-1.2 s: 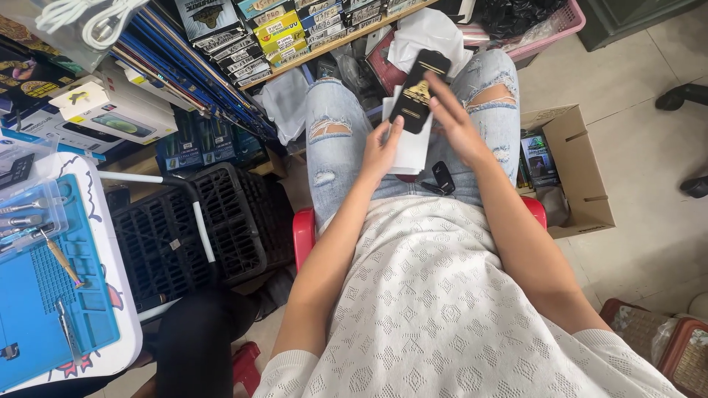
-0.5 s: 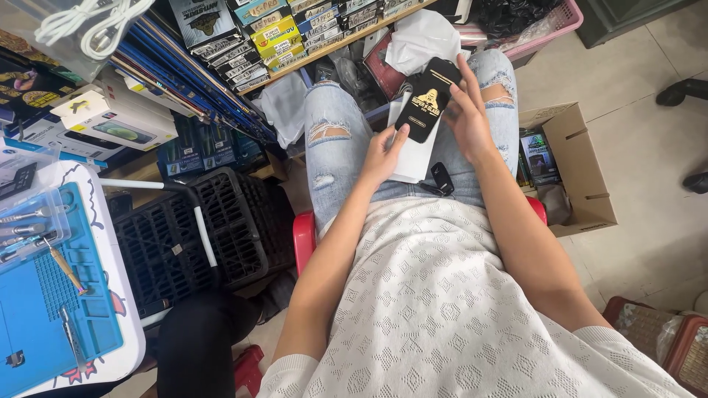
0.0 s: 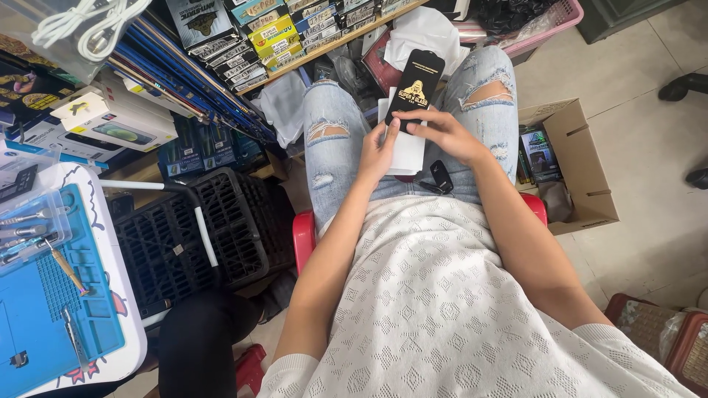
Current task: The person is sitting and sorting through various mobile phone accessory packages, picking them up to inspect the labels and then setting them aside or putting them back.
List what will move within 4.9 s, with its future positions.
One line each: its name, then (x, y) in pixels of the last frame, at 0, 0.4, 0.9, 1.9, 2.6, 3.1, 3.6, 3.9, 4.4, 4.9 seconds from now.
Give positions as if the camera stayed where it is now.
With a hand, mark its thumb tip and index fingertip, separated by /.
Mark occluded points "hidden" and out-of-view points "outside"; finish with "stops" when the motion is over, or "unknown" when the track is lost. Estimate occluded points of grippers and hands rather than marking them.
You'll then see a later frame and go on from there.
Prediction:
black screen protector with gold gorilla logo: (415, 91) (429, 106) (414, 91) (396, 85) (418, 94) (407, 87) (425, 99) (419, 93) (428, 99) (425, 94)
left hand: (400, 120)/(404, 116) (413, 129)/(416, 124) (399, 119)/(403, 114) (386, 117)/(392, 116) (400, 122)/(408, 122) (392, 119)/(398, 133) (406, 127)/(415, 129) (403, 122)/(412, 120) (408, 127)/(417, 128) (408, 125)/(414, 126)
right hand: (405, 129)/(394, 115) (442, 84)/(452, 51) (405, 126)/(393, 114) (407, 128)/(396, 125) (428, 96)/(440, 58) (413, 123)/(396, 109) (429, 98)/(437, 60) (406, 125)/(393, 112) (442, 89)/(441, 62) (433, 99)/(438, 89)

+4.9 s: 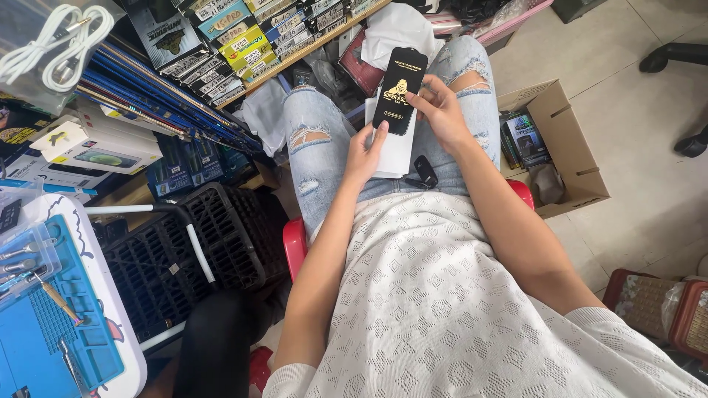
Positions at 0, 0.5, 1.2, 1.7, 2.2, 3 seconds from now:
black screen protector with gold gorilla logo: (399, 91) (393, 101) (423, 67) (407, 83) (406, 95) (390, 120)
right hand: (408, 95)/(412, 85) (402, 102)/(403, 96) (427, 78)/(441, 74) (413, 90)/(419, 82) (416, 91)/(426, 57) (406, 101)/(405, 88)

